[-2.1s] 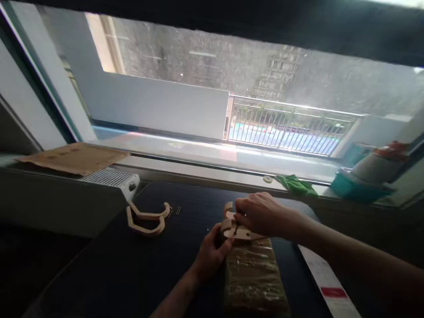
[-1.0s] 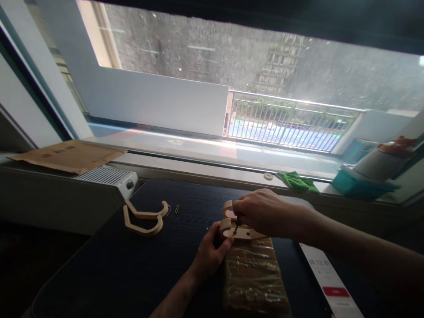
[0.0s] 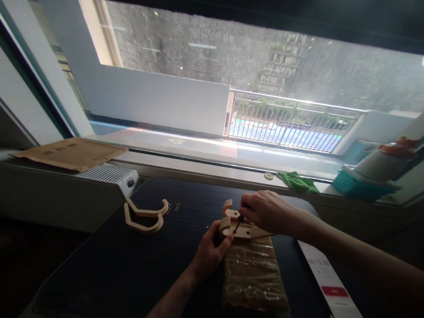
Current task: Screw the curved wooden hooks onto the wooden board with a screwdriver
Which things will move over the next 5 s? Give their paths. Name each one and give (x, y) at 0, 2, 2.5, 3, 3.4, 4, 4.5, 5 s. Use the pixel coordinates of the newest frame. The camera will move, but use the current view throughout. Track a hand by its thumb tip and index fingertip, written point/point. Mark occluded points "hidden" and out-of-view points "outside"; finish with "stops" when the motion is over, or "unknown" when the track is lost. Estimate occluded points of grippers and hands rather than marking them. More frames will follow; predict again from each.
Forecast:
left hand: (231, 236)/(230, 227) (223, 234)/(220, 225) (222, 234)/(220, 225) (223, 235)/(220, 219) stops
right hand: (239, 208)/(247, 212) (239, 218)/(235, 218) (240, 215)/(245, 217) (239, 218)/(245, 223) (237, 219)/(239, 224) (241, 221)/(244, 222) (243, 219)/(243, 227) (238, 219)/(238, 228)

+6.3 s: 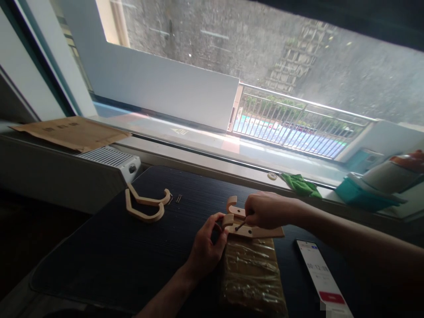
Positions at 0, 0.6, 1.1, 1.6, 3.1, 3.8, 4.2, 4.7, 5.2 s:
right hand: (248, 218)/(250, 224) (241, 221)/(246, 230) (246, 220)/(242, 220) unknown

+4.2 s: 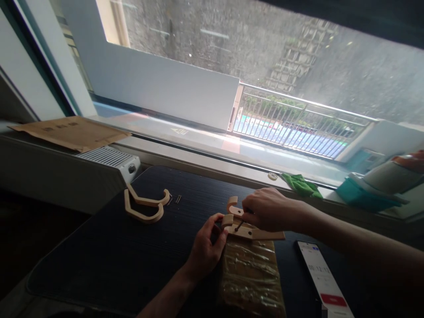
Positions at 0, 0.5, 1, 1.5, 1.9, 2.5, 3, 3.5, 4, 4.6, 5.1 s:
left hand: (224, 230)/(225, 218) (225, 230)/(225, 217) (225, 230)/(225, 218) (225, 229)/(225, 217) (225, 230)/(226, 217) (226, 231)/(225, 217) (230, 238)/(230, 223) stops
right hand: (242, 214)/(249, 219) (242, 220)/(239, 228) (245, 216)/(249, 215) (245, 217)/(247, 224) (248, 220)/(243, 219) (248, 215)/(256, 220) (244, 219)/(241, 225) (247, 223)/(252, 224) (247, 226)/(247, 232) (244, 224)/(246, 229) (249, 224)/(255, 233)

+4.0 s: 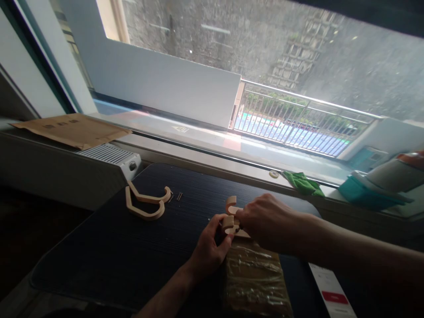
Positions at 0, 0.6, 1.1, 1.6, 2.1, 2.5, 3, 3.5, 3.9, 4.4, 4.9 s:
right hand: (249, 225)/(249, 230) (246, 222)/(248, 228) (251, 223)/(257, 231) (238, 228)/(245, 233) (251, 224)/(245, 225) (247, 224)/(253, 237) (247, 222)/(242, 225) (249, 221)/(256, 227) (249, 222)/(245, 227) (243, 217)/(251, 221) (244, 221)/(245, 230)

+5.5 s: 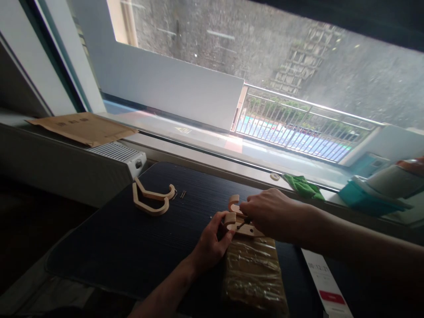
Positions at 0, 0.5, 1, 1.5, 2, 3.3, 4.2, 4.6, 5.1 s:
right hand: (257, 222)/(249, 222) (244, 210)/(252, 217) (250, 215)/(247, 222) (251, 219)/(250, 214) (247, 209)/(252, 216) (257, 217)/(256, 225) (248, 216)/(255, 224) (253, 220)/(247, 220) (239, 211)/(244, 217)

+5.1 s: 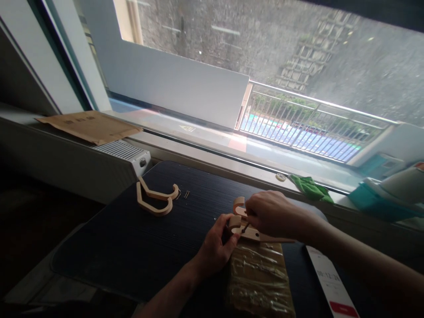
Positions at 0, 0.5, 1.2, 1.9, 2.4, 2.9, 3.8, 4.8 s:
black-handled screwdriver: (251, 221) (250, 223) (251, 224) (253, 223) (251, 222) (252, 221) (252, 222) (276, 225)
right hand: (246, 215)/(251, 221) (254, 220)/(253, 226) (254, 221)/(248, 227) (263, 224)/(256, 225) (247, 211)/(258, 217) (255, 220)/(257, 225) (251, 211)/(263, 219) (288, 234)/(284, 241)

